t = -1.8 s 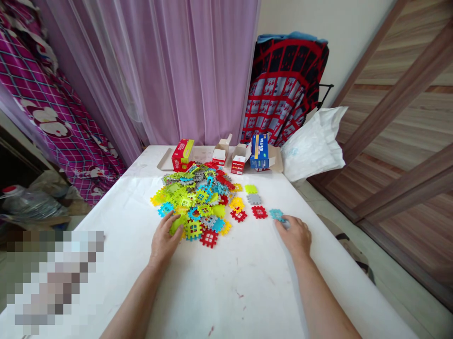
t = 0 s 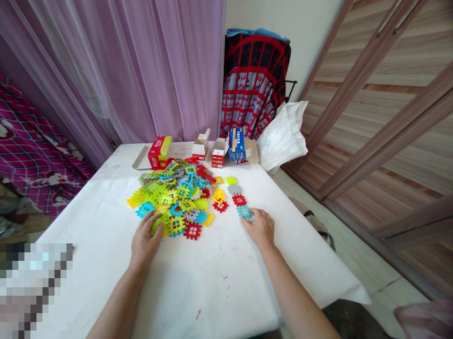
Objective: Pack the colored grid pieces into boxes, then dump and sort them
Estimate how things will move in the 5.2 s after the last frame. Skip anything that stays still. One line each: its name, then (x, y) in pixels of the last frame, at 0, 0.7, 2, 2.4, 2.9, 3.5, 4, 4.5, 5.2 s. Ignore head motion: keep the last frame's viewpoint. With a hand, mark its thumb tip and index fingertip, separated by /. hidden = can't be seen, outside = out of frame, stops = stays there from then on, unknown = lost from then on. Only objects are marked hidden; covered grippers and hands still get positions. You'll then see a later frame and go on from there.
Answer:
right hand: (245, 218)/(248, 212) (245, 220)/(249, 215) (197, 220)/(195, 214) (198, 220)/(196, 217) (216, 204)/(217, 198) (216, 204)/(216, 202) (222, 200)/(221, 200) (226, 201)/(222, 198) (219, 211)/(219, 203)

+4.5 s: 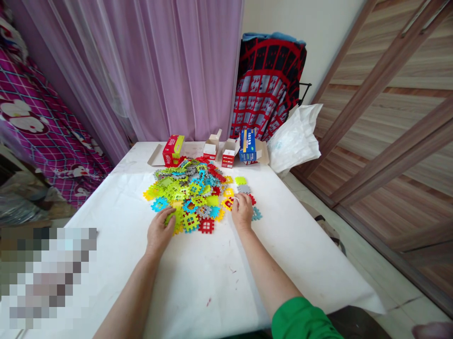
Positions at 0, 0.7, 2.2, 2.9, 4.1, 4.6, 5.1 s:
yellow open-frame grid piece: (229, 202) (229, 204) (255, 216) (246, 176) (237, 173) stops
left hand: (173, 216)/(175, 211) (173, 216)/(176, 212) (173, 217)/(175, 211) (175, 216)/(176, 212) (169, 220)/(171, 212) (165, 235)/(167, 225) (172, 237)/(173, 223)
right hand: (236, 199)/(232, 196) (228, 208)/(229, 201) (252, 220)/(262, 214) (244, 175)/(253, 172) (272, 205)/(269, 203) (269, 215)/(265, 213) (268, 217)/(263, 214)

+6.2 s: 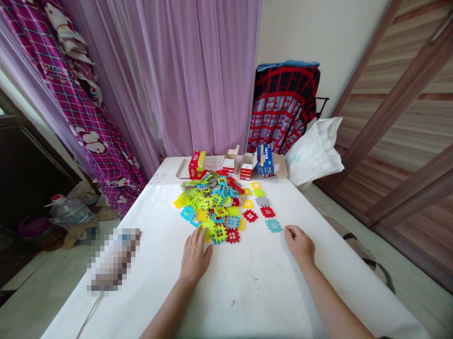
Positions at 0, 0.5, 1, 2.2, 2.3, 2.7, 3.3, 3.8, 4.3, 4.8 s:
solid lime green grid piece: (233, 211) (233, 211) (233, 211) (233, 211) (233, 211) (233, 211) (233, 211) (281, 199) (277, 191) (258, 188)
left hand: (208, 244)/(206, 229) (207, 245)/(206, 229) (206, 245)/(206, 228) (213, 234)/(212, 219) stops
right hand: (286, 230)/(283, 229) (286, 215)/(284, 214) (284, 202)/(283, 201) (235, 218)/(231, 211) (234, 217)/(232, 212) (241, 206)/(237, 209) (296, 202)/(293, 203) (280, 208)/(275, 199) (274, 197)/(274, 190) (259, 195)/(255, 184)

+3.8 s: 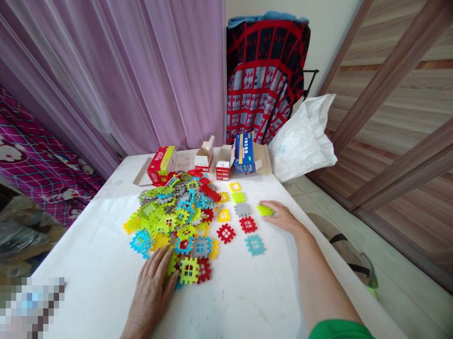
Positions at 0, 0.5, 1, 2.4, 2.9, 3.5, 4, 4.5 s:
solid lime green grid piece: (265, 210) (260, 198) (238, 193) stops
lime green window grid piece: hidden hidden hidden (185, 217) (184, 218) (205, 205) (261, 211) (264, 207)
right hand: (265, 216)/(259, 205) (258, 204)/(258, 194) (240, 201)/(236, 187) (185, 221)/(185, 210) (182, 223)/(185, 213) (210, 205)/(210, 204) (275, 212)/(267, 208) (266, 212)/(262, 200)

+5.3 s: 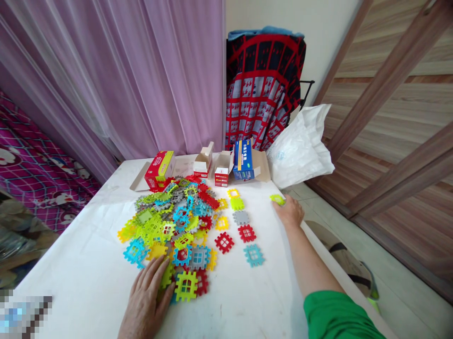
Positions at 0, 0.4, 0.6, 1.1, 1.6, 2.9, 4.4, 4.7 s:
solid lime green grid piece: (237, 202) (237, 202) (237, 202) (237, 202) (235, 201) (262, 200) stops
lime green grid piece: (237, 204) (237, 204) (237, 204) (237, 204) (235, 203) (262, 202) stops
gray grid piece: (241, 218) (241, 218) (241, 218) (241, 218) (241, 218) (241, 218) (286, 211) (285, 212)
right hand: (274, 201)/(284, 196) (277, 204)/(282, 197) (278, 204)/(282, 198) (249, 203)/(254, 198) (230, 206)/(240, 197) (261, 205)/(265, 196) (283, 214)/(287, 203) (281, 214)/(285, 204)

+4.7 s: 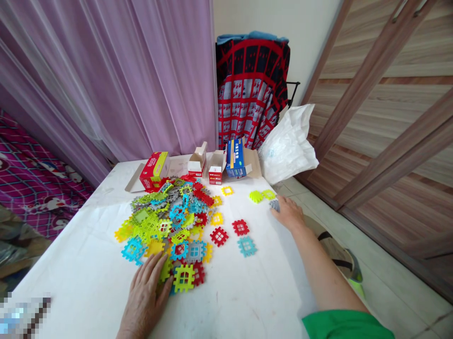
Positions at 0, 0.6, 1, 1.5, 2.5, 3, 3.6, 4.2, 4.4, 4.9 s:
red grid piece: (241, 227) (237, 226) (236, 225) (284, 219) (281, 224) stops
yellow window grid piece: (217, 218) (217, 218) (217, 218) (217, 218) (217, 218) (217, 218) (217, 218) (217, 218) (216, 219) (229, 212)
right hand: (272, 208)/(275, 198) (237, 229)/(241, 219) (235, 229)/(238, 223) (281, 220)/(287, 212) (272, 208)/(278, 203) (260, 201)/(247, 194) (260, 203)/(251, 195) (222, 225)/(216, 220) (220, 226)/(215, 220) (234, 209)/(230, 209)

